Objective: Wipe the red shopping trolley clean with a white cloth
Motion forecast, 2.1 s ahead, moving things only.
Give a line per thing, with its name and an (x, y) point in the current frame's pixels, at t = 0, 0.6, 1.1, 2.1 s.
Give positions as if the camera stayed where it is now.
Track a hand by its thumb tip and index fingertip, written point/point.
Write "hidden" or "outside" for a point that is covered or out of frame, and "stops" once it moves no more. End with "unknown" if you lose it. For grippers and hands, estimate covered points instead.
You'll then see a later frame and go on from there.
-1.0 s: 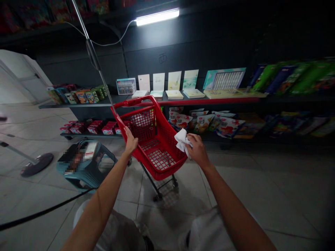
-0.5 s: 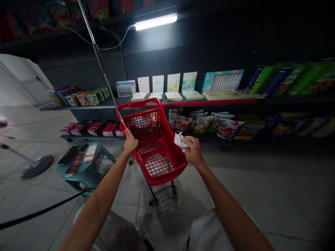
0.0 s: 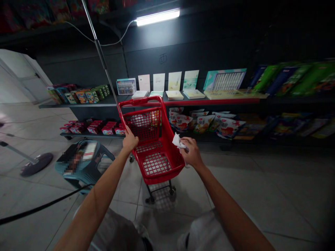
white cloth: (178, 142) (174, 142) (174, 142) (171, 137)
right hand: (183, 148)/(178, 143) (177, 149)/(174, 146) (176, 146)/(173, 139) (175, 144)/(169, 134)

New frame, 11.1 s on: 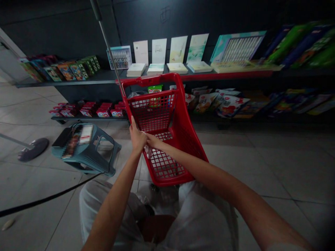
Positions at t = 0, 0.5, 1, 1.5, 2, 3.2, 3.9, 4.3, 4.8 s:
red shopping trolley: (163, 131) (165, 134) (164, 131) (160, 128) (158, 127) (153, 126) (148, 124) stops
white cloth: (148, 150) (161, 143) (172, 137) (172, 130) hidden (169, 160) (163, 143) (165, 136) (164, 130)
left hand: (141, 133)/(132, 115) (141, 133)/(132, 116) (142, 132)/(132, 115) (140, 129)/(131, 113) (136, 125)/(130, 112) (132, 122)/(127, 109) (128, 119)/(125, 110) (129, 119)/(127, 108) (131, 116)/(132, 107)

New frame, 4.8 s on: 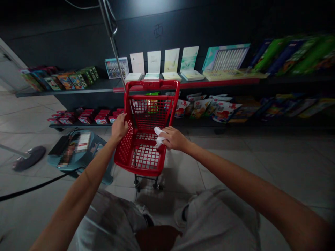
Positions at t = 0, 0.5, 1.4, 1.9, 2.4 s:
red shopping trolley: (146, 131) (146, 130) (165, 126) stops
white cloth: (160, 137) (156, 138) (163, 143) (166, 141) (171, 138)
left hand: (127, 124)/(129, 115) (149, 160)/(144, 168) (141, 153)/(136, 160) (141, 152)/(136, 158) (137, 150)/(131, 156)
right hand: (163, 140)/(159, 138) (160, 140)/(156, 139) (160, 147)/(163, 147) (162, 140)/(163, 138) (157, 134)/(160, 131)

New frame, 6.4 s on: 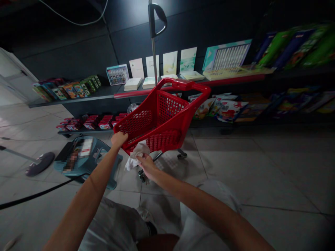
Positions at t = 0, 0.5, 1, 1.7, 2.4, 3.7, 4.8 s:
white cloth: (137, 155) (190, 128) (150, 147) (172, 136) (168, 118) (184, 109) (188, 116)
left hand: (126, 134)/(124, 137) (135, 131)/(135, 135) (151, 134)/(147, 140) (145, 133)/(139, 141) (143, 135)/(137, 143) (138, 129)/(134, 138) (136, 127)/(133, 133)
right hand: (138, 154)/(140, 152) (188, 130)/(191, 129) (147, 149)/(148, 147) (171, 134)/(173, 133) (172, 130)/(166, 125) (189, 104)/(189, 104) (198, 109)/(198, 111)

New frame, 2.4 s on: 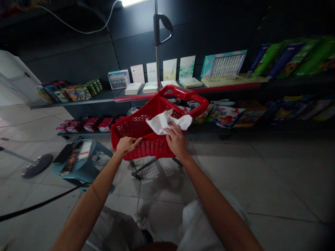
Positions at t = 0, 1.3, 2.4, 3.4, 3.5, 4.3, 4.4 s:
red shopping trolley: (154, 128) (155, 126) (160, 128) (161, 129) (160, 130) (156, 128) (155, 128)
white cloth: (166, 123) (181, 115) (185, 121) (175, 131) (174, 133) (183, 135) (182, 134)
left hand: (141, 139)/(135, 146) (137, 133)/(132, 142) (135, 130)/(132, 136) (160, 125)/(156, 137) (162, 124)/(157, 137) (158, 129)/(152, 139) (156, 130)/(150, 139)
right hand: (169, 135)/(164, 129) (186, 110)/(187, 110) (195, 115)/(195, 117) (183, 129)/(182, 130) (180, 130)/(180, 131) (190, 128)/(186, 131) (190, 127)/(187, 129)

